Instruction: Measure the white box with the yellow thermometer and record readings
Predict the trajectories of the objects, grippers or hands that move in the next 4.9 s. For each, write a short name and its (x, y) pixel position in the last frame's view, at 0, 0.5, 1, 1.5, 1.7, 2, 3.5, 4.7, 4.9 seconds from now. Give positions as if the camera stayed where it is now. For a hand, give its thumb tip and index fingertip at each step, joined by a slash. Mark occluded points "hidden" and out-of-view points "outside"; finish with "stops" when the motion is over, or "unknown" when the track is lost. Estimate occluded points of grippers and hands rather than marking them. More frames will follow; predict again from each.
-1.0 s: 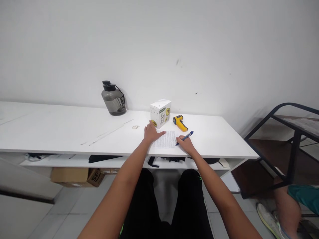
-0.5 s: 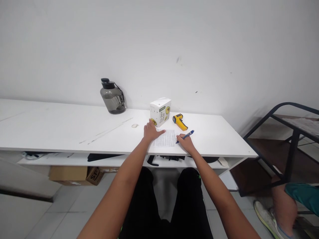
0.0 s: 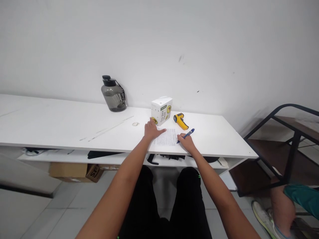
yellow infrared thermometer: (180, 120) (180, 120) (180, 120) (180, 120) (180, 120) (180, 120) (178, 118) (178, 111) (179, 112)
blue pen: (186, 135) (187, 135) (187, 136) (189, 135) (186, 138) (183, 137) (174, 134) stops
right hand: (178, 135)/(183, 140) (179, 135)/(184, 140) (179, 135)/(184, 140) (180, 132)/(180, 138) (179, 132)/(178, 132) (180, 134)/(180, 129) (176, 123)/(181, 121) (174, 118)/(176, 117) (175, 120)/(176, 118)

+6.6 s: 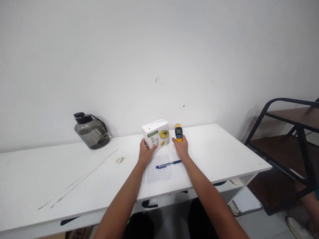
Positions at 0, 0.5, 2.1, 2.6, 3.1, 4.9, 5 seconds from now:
yellow infrared thermometer: (179, 132) (175, 135) (175, 142) (175, 142) (175, 142) (175, 142) (174, 140)
blue pen: (168, 164) (168, 164) (184, 168) (184, 168) (184, 167) (164, 161) (164, 161)
right hand: (174, 138)/(177, 136) (175, 142)/(179, 135) (172, 167)/(175, 176) (172, 167)/(175, 176) (173, 167)/(176, 176) (169, 151)/(166, 149) (172, 145)/(173, 140)

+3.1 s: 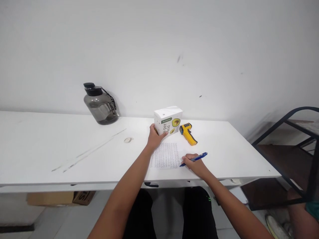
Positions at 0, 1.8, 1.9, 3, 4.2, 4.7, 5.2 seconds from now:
white box with avocado print: (168, 121) (168, 122) (168, 122) (166, 119) (161, 120) stops
yellow infrared thermometer: (187, 133) (187, 133) (187, 130) (182, 129) hidden hidden (194, 123)
blue pen: (194, 159) (171, 149) stops
left hand: (167, 133)/(156, 124) (167, 133)/(156, 125) (167, 134)/(156, 125) (162, 127)/(157, 121) (158, 125)/(153, 124) stops
right hand: (183, 157)/(185, 166) (179, 140)/(175, 137) (182, 135)/(184, 130) (178, 139)/(179, 133) unknown

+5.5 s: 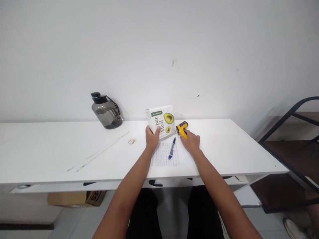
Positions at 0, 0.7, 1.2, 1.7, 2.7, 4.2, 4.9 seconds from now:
blue pen: (172, 149) (165, 152) (192, 158) stops
left hand: (159, 127)/(154, 125) (167, 133)/(157, 127) (163, 149)/(152, 137) (164, 149)/(154, 140) (165, 149)/(155, 140) unknown
right hand: (181, 135)/(185, 130) (172, 150)/(168, 149) (184, 155)/(181, 151) (179, 159)/(182, 166) (181, 160)/(186, 166) (181, 160)/(184, 167) (181, 159)/(188, 165)

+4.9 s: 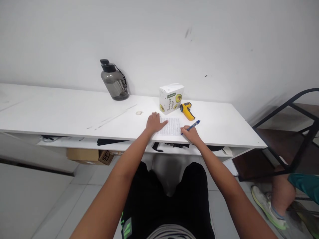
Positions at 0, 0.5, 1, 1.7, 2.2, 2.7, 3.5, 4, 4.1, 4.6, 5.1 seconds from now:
white box with avocado print: (171, 98) (171, 98) (171, 98) (171, 98) (168, 97) (164, 88) (170, 92) (170, 92) (169, 92) (164, 96) (164, 96)
yellow infrared thermometer: (187, 110) (187, 110) (187, 110) (185, 109) (184, 106) (191, 99) (181, 102) (182, 102) (183, 102) (191, 101) (192, 101)
blue pen: (191, 127) (192, 127) (187, 131) (175, 124) stops
left hand: (167, 121)/(158, 114) (167, 121)/(158, 114) (166, 121)/(158, 114) (165, 117)/(155, 109) (170, 107)/(159, 98) (165, 100)/(154, 93) (167, 103)/(158, 93) (167, 105)/(157, 94) (167, 104)/(156, 94) (165, 104)/(154, 98) (165, 105)/(155, 101)
right hand: (182, 128)/(187, 133) (182, 129)/(186, 134) (183, 125)/(181, 121) (185, 120)/(185, 116) (181, 111)/(185, 108) (187, 106)/(191, 101) (179, 109)/(180, 107) (179, 109)/(180, 108) (180, 107)/(181, 107) (186, 105)/(189, 103) (186, 104)/(190, 103)

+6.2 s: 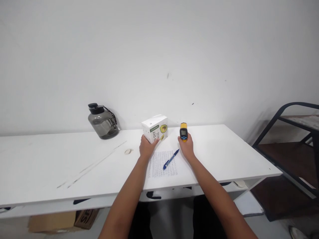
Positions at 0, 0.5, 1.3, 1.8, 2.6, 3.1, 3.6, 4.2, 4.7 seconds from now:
yellow infrared thermometer: (184, 132) (184, 131) (181, 138) (183, 141) stops
blue pen: (171, 159) (171, 159) (171, 159) (165, 156) (186, 151) stops
right hand: (180, 137)/(183, 133) (180, 138)/(187, 131) (182, 143)/(183, 138) (172, 155)/(170, 153) (176, 148)/(176, 154) (175, 151)/(179, 157) stops

